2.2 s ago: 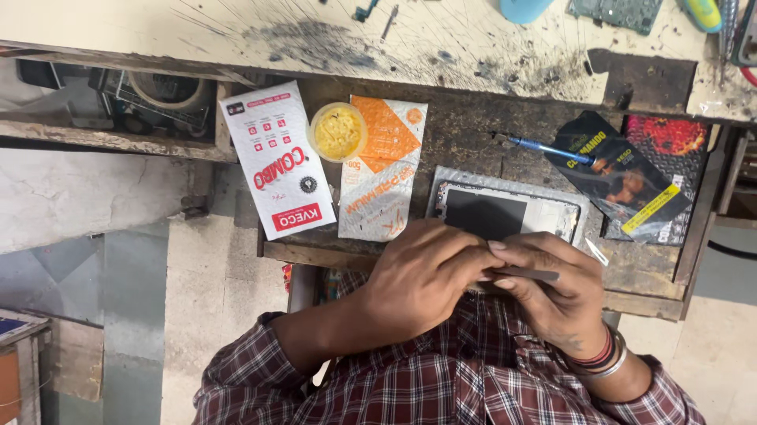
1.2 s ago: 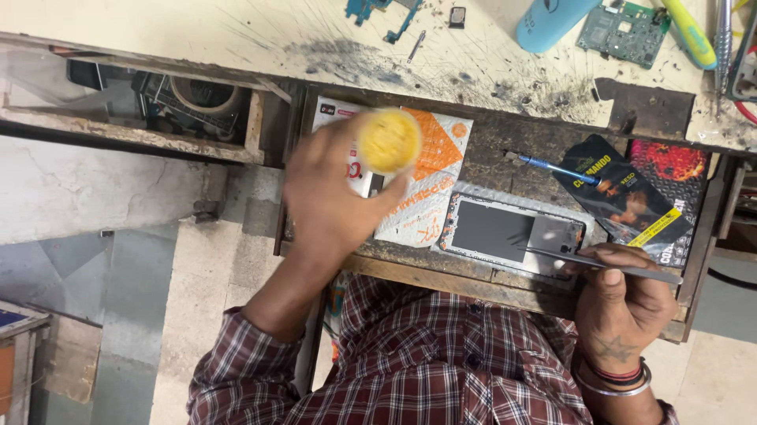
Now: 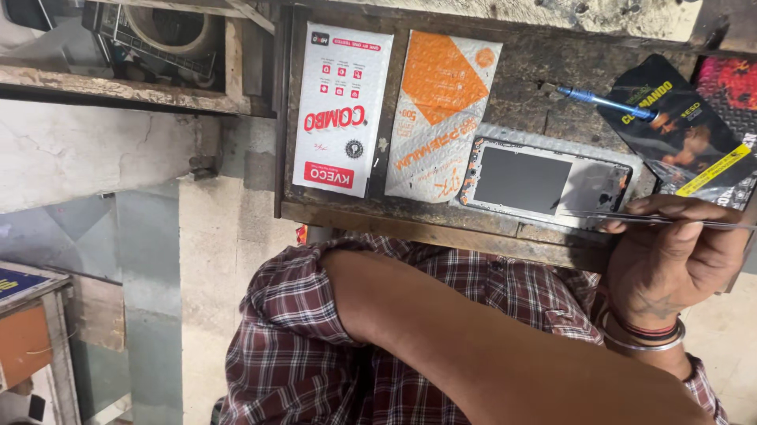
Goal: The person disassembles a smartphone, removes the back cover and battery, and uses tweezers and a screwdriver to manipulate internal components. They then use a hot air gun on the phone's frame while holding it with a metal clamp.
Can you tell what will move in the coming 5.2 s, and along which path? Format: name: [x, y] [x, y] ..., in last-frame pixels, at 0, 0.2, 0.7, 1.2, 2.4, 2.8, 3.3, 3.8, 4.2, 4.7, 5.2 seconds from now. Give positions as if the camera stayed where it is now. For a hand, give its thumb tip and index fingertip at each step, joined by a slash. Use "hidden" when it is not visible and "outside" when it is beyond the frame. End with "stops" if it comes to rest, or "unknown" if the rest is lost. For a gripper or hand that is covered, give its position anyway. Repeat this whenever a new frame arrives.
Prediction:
metal tweezers: [662, 220] [657, 221] [665, 223] [616, 245] [588, 228] [581, 185] [573, 190] [573, 181] [574, 179] [573, 178] [586, 182]
left hand: outside/[674, 418] outside [496, 237]/[537, 135] [477, 245]/[503, 134] [495, 178]/[488, 169] [471, 238]/[498, 114] [475, 230]/[494, 100] [472, 225]/[491, 98] [476, 230]/[486, 100] [486, 228]/[496, 173] [492, 224]/[495, 173]
right hand: [687, 230]/[676, 227] [689, 230]/[671, 226] [659, 228]/[673, 226] [596, 248]/[593, 231] [532, 208]/[544, 199] [518, 177]/[526, 167] [511, 177]/[517, 171] [513, 168]/[520, 160] [512, 163]/[522, 156] [515, 158]/[523, 150] [538, 165]/[548, 160]

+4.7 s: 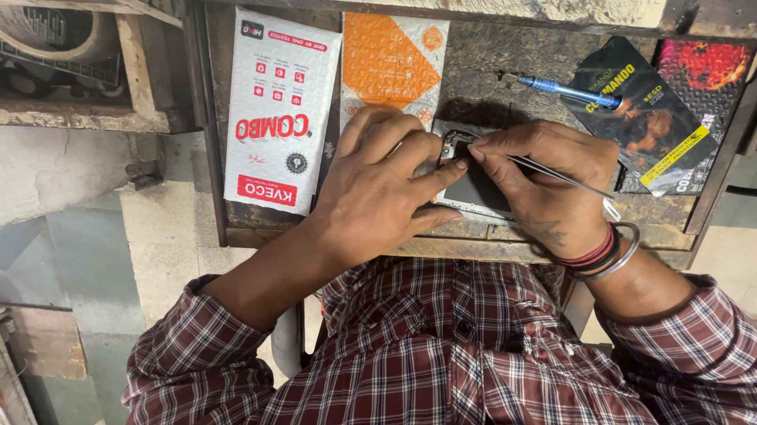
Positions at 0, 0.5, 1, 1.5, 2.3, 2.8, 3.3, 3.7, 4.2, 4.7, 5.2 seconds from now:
metal tweezers: [538, 169] [551, 172] [600, 189] [567, 178] [647, 198] [661, 208] [659, 216] [650, 243] [647, 272] [655, 272] [656, 264]
left hand: [453, 223]/[459, 166] [459, 218]/[458, 164] [455, 217]/[458, 166] [454, 218]/[458, 168] [454, 213]/[457, 167] [448, 214]/[448, 168] [444, 207]/[442, 144] [444, 210]/[439, 145] [445, 211]/[440, 145] [445, 209]/[441, 140] [435, 223]/[452, 121]
right hand: [478, 150]/[486, 142] [501, 156]/[512, 151] [544, 166]/[554, 168] [512, 157]/[517, 153] [590, 171]/[599, 176] [612, 176]/[618, 180] [613, 183]/[619, 187] [607, 209]/[612, 209] [599, 237]/[608, 239] [602, 239]/[612, 238] [593, 238]/[608, 231]

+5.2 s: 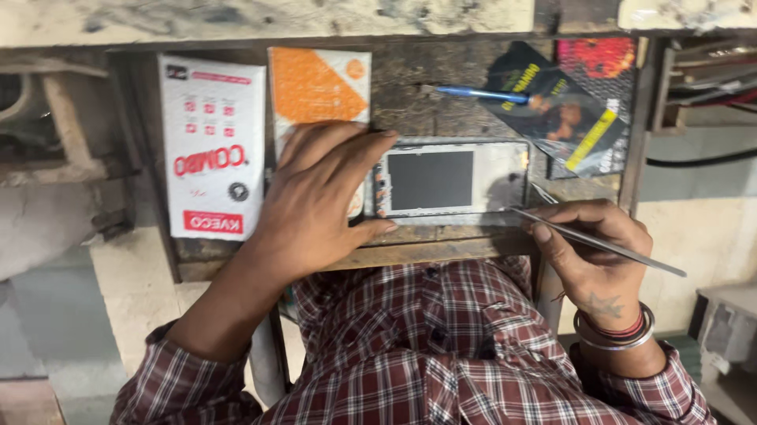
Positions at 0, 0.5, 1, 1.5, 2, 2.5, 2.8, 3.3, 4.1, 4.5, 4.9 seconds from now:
metal tweezers: [597, 242] [471, 216] [464, 219] [463, 231] [463, 226] [477, 216] [502, 214] [557, 214] [605, 208] [608, 204] [617, 206]
right hand: [538, 226]/[550, 218] [422, 208]/[424, 198] [412, 209]/[415, 203] [411, 225]/[415, 218] [412, 225]/[414, 217] [431, 228]/[428, 220] [455, 223]/[455, 218] [501, 230]/[508, 220] [549, 223]/[552, 217] [550, 219]/[552, 215] [559, 222]/[557, 209]

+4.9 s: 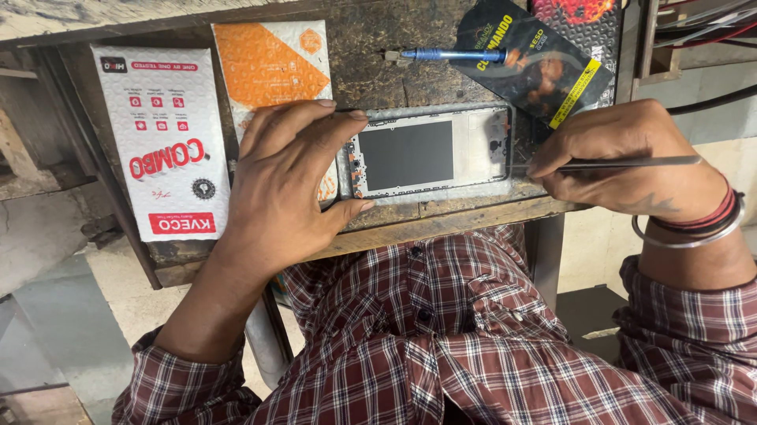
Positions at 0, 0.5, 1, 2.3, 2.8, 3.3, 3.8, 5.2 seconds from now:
metal tweezers: [606, 163] [598, 161] [561, 168] [533, 161] [534, 152] [535, 148] [533, 152] [543, 163]
smartphone frame with black panel: [431, 152] [431, 152] [429, 145] [425, 142] [426, 137] stops
left hand: [363, 204]/[357, 121] [368, 199]/[358, 109] [366, 196]/[356, 107] [372, 204]/[356, 118] [372, 188]/[356, 107] [365, 165]/[353, 100] [353, 151]/[353, 110] [366, 194]/[356, 105]
right hand: [547, 185]/[544, 172] [544, 159]/[546, 149] [523, 135]/[519, 124] [503, 137]/[500, 124] [502, 134]/[500, 121] [498, 136]/[502, 118] [499, 135]/[498, 120] [526, 131]/[524, 110]

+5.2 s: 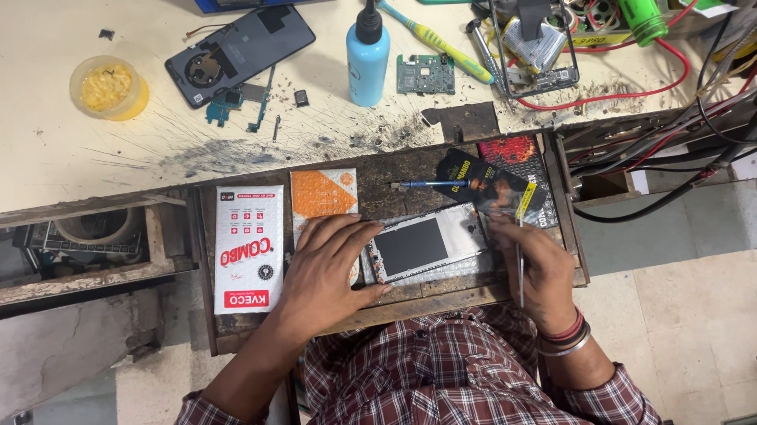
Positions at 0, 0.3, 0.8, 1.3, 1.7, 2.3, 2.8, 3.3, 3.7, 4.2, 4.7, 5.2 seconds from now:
metal tweezers: [519, 260] [536, 276] [458, 302] [485, 281] [458, 291] [451, 293] [456, 285] [452, 281] [482, 271] [489, 270] [502, 266] [500, 267]
left hand: [383, 291]/[375, 224] [387, 293]/[375, 225] [399, 291]/[394, 282] [388, 288]/[372, 236] [400, 301]/[383, 228] [402, 301]/[387, 229] [400, 301]/[386, 228] [404, 304]/[386, 233] [400, 304]/[389, 235] stops
right hand: [501, 237]/[496, 222] [504, 261]/[491, 234] [419, 306]/[417, 295] [448, 280]/[449, 271] [415, 289]/[419, 280] [409, 292]/[413, 284] [425, 297]/[418, 288] [420, 295]/[415, 290] [474, 283]/[447, 280] [478, 283]/[453, 280] [484, 279]/[462, 278] [472, 279]/[465, 279]

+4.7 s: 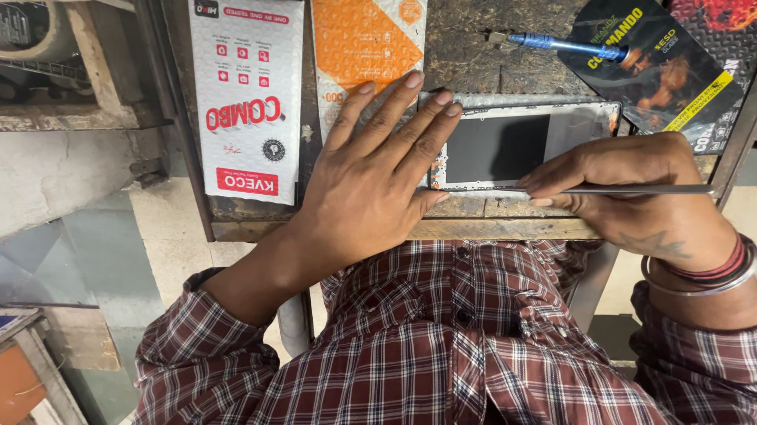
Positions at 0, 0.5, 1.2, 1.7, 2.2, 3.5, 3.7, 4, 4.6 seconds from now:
metal tweezers: [606, 189] [603, 190] [556, 195] [572, 194] [574, 193] [656, 183] [666, 189] [704, 186] [700, 186]
right hand: [567, 199]/[539, 192] [551, 195]/[543, 194] [530, 198]/[506, 198] [532, 197]/[515, 193] [548, 201]/[520, 195] [593, 195]/[582, 189] [612, 199]/[596, 193] [651, 198]/[631, 190] [675, 186]/[639, 178]

